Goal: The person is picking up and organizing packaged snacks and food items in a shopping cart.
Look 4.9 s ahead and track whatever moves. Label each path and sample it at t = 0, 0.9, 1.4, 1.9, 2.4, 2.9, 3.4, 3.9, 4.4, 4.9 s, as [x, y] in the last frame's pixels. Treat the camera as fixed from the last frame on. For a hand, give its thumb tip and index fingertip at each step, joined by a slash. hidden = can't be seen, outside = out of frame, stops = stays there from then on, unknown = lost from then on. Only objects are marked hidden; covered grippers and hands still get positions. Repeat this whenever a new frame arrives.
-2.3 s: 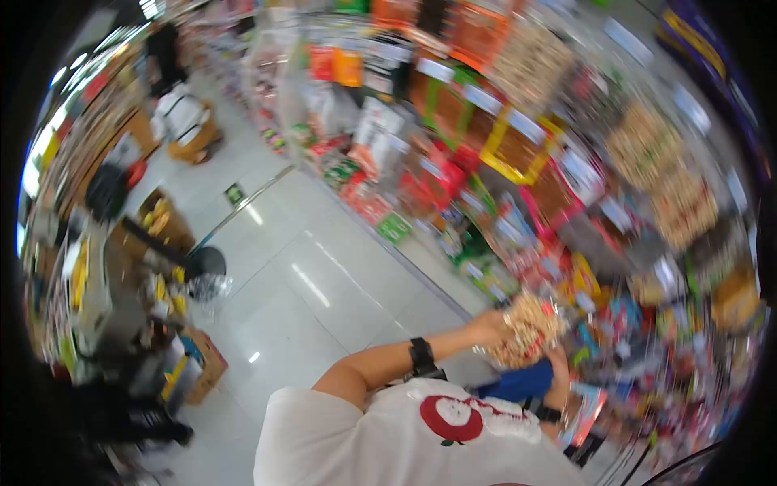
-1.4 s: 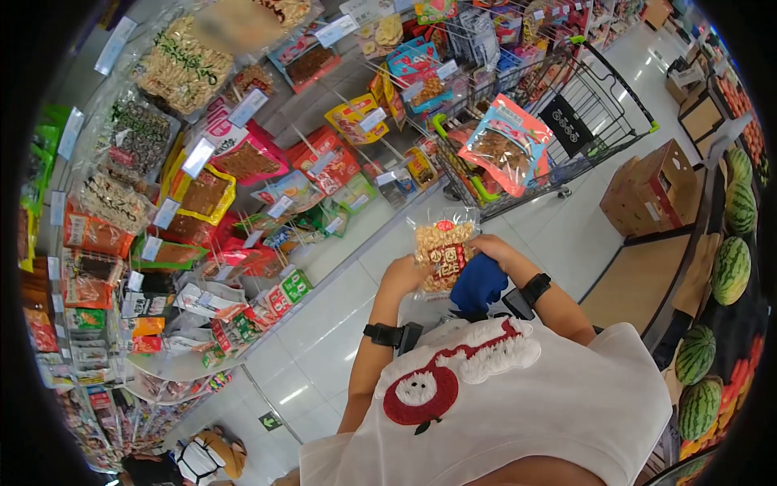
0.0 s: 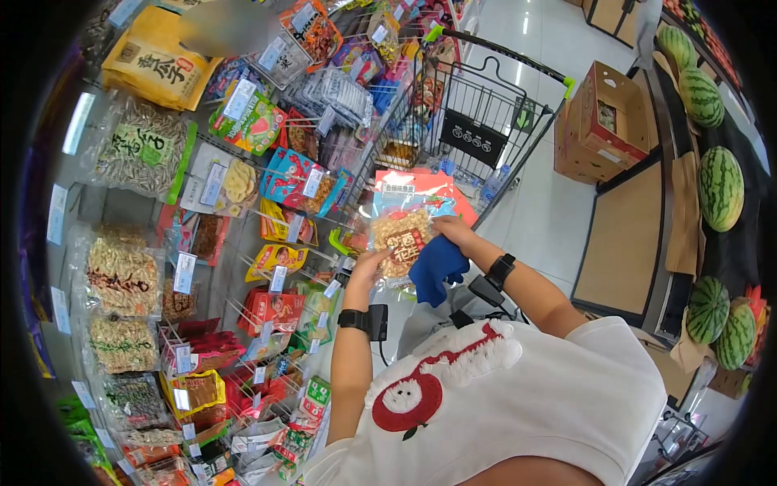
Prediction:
clear bag of peanuts: [402, 243] [364, 203] [316, 202] [337, 209] [328, 214] [323, 226] [367, 232] [365, 226] [384, 261] [431, 258]
blue cloth: [437, 267] [393, 199] [330, 224] [422, 184] [340, 226] [347, 236] [408, 221] [396, 227] [434, 242] [437, 231]
left hand: [390, 249]/[391, 250] [354, 226]/[355, 212] [309, 245]/[306, 221] [303, 244]/[306, 223] [345, 200]/[334, 177] [346, 210]/[362, 185] [326, 221]/[375, 205] [370, 286]/[379, 248] [325, 349]/[338, 318] [356, 426]/[351, 389]
right hand: [433, 225]/[431, 227] [390, 209]/[396, 162] [349, 242]/[322, 213] [429, 178]/[404, 167] [331, 248]/[342, 194] [341, 251]/[350, 201] [385, 227]/[393, 207] [388, 245]/[413, 193] [419, 245]/[416, 230] [433, 233]/[423, 231]

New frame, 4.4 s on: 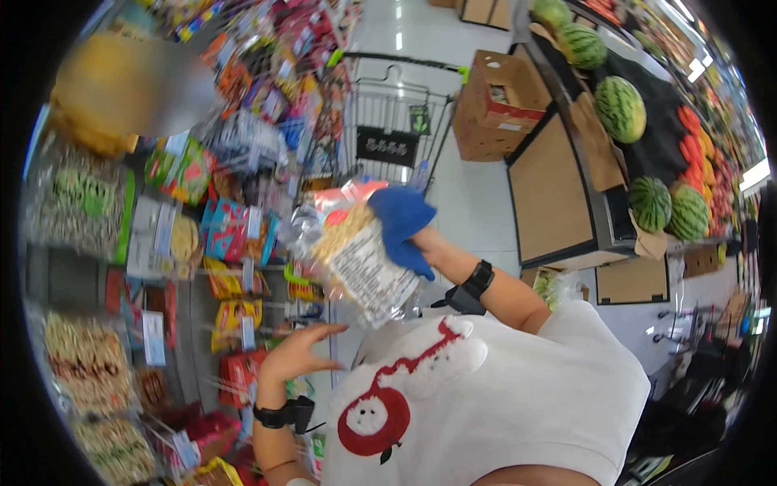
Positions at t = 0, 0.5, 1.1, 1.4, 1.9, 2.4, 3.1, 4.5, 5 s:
clear bag of peanuts: [361, 258] [404, 238] [348, 251] [340, 251] [322, 260] [319, 253] [332, 269] [332, 291] [389, 282]
blue cloth: [402, 222] [403, 209] [345, 232] [326, 244] [317, 259] [319, 253] [339, 226] [378, 237] [420, 263]
left hand: [338, 367]/[338, 329] [395, 446]/[369, 415] [405, 435]/[363, 426] [395, 430]/[361, 425] [379, 431]/[352, 424] [360, 432]/[334, 423] [356, 446]/[347, 424] [320, 320]/[316, 305] outside
right hand: [391, 228]/[380, 219] [400, 212]/[388, 216] [342, 238]/[338, 246] [330, 243]/[327, 252] [316, 256]/[320, 268] [314, 249]/[318, 261] [332, 239]/[323, 243] [375, 260]/[361, 245] [414, 279]/[394, 270]

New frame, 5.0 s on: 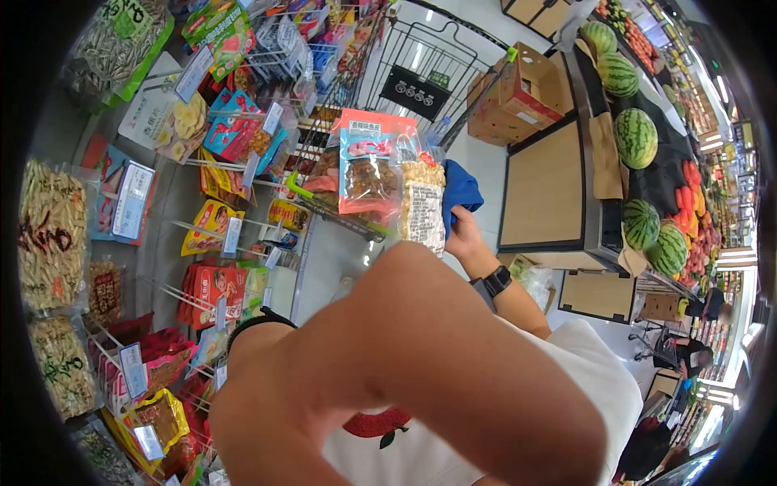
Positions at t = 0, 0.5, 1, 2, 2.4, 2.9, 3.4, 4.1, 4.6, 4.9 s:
clear bag of peanuts: [421, 204] [428, 225] [448, 218] [455, 182] [438, 178] [413, 90] [401, 97] [422, 96] [417, 84] hidden
blue cloth: [459, 192] [471, 201] [491, 194] [502, 175] [477, 174] [426, 105] [424, 98] [426, 115] [428, 127] [426, 128]
left hand: [503, 442]/[543, 394] [500, 473]/[557, 454] [482, 314]/[523, 250] [413, 178]/[401, 132] [419, 197]/[417, 180] [403, 129]/[393, 121] [386, 139]/[374, 136] [401, 119]/[396, 117] [400, 100]/[400, 98] [388, 101]/[368, 94]
right hand: [450, 206]/[428, 193] [460, 217]/[438, 205] [479, 210]/[464, 196] [485, 187]/[478, 172] [465, 183]/[471, 167] [439, 125]/[425, 100] [435, 99]/[426, 94] [435, 101]/[426, 111] [432, 115]/[425, 116] [430, 119]/[420, 127]

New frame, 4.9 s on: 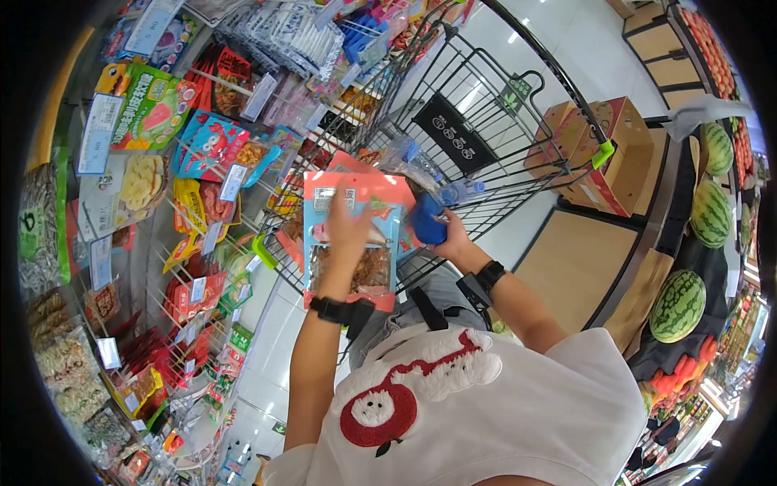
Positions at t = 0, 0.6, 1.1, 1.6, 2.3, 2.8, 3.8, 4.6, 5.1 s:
blue cloth: [429, 220] [422, 271] [426, 323] [450, 306] [301, 422] [290, 398] [479, 404] [490, 441] [462, 434]
pink and blue fish skin snack pouch: [352, 241] [363, 242] [332, 292] [273, 274] [324, 317] [263, 306] [361, 364] [466, 376] [402, 356]
left hand: [369, 204]/[346, 183] [326, 282]/[320, 262] [296, 344]/[295, 322] [255, 327]/[253, 306] [293, 392]/[292, 367] [234, 373]/[239, 346] [317, 452]/[309, 396] [482, 406]/[491, 376] [378, 384]/[395, 360]
right hand: [440, 209]/[423, 215] [408, 251]/[407, 254] [460, 322]/[462, 317] [489, 292]/[487, 282] [304, 408]/[258, 430] [326, 398]/[278, 414] [497, 413]/[513, 382] [502, 449]/[485, 431] [436, 437]/[459, 433]

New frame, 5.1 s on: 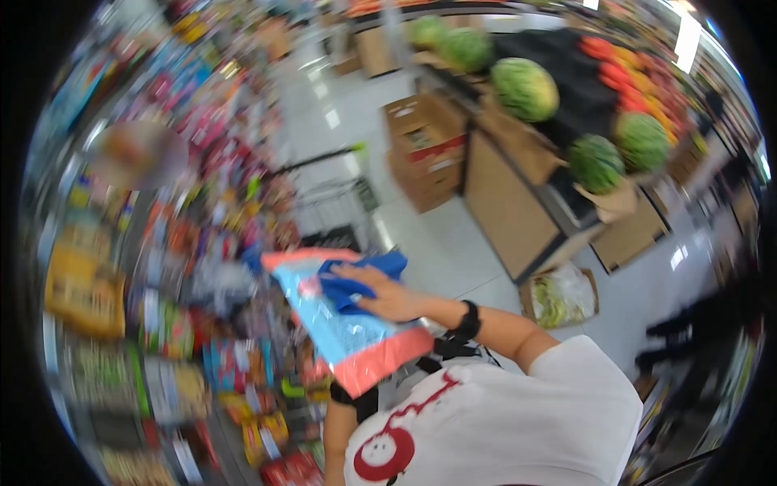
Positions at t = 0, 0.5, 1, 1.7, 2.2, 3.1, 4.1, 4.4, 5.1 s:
blue cloth: [358, 282] [325, 362] [369, 349] [354, 282] [347, 275] [354, 296] [347, 312] [305, 299] [233, 312]
pink and blue fish skin snack pouch: [346, 318] [322, 359] [361, 338] [331, 267] [340, 264] [331, 274] stops
pink and blue fish skin snack pouch: hidden hidden hidden hidden [341, 301] [335, 313] [323, 311] [294, 310] [209, 318]
left hand: [313, 320]/[321, 310] [319, 361]/[334, 350] [336, 333]/[352, 330] [307, 282]/[310, 281] [305, 275]/[305, 277] [327, 312]/[314, 314] [327, 309]/[322, 317] [303, 306]/[296, 314] [227, 354]/[224, 334]
right hand: [357, 304]/[336, 275] [340, 385]/[307, 369] [355, 366]/[350, 333] [343, 248]/[337, 255] [340, 251]/[335, 262] [346, 280]/[340, 291] [336, 310]/[334, 313] [302, 300]/[300, 301] [286, 348]/[255, 363]

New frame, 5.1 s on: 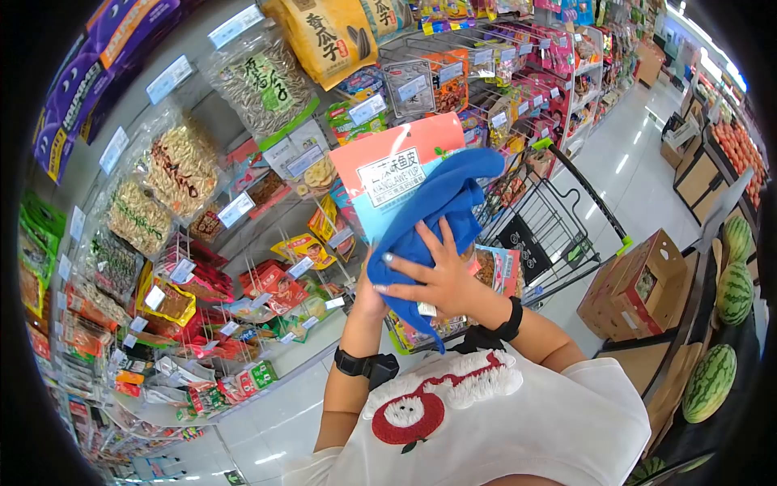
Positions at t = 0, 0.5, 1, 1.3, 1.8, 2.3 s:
blue cloth: [427, 231] [376, 221] [437, 196] [414, 202] [471, 198] [478, 227]
pink and blue fish skin snack pouch: [404, 200] [346, 200] [405, 220] [356, 189] [408, 211] [403, 217]
left hand: [377, 243]/[396, 223] [329, 238]/[351, 218] [364, 252]/[382, 237] [325, 229]/[347, 206] [366, 244]/[382, 222] [335, 234]/[358, 218]
right hand: [415, 302]/[384, 287] [385, 280]/[341, 259] [415, 251]/[397, 221] [416, 255]/[388, 227] [454, 218]/[458, 180] [459, 241]/[447, 230]

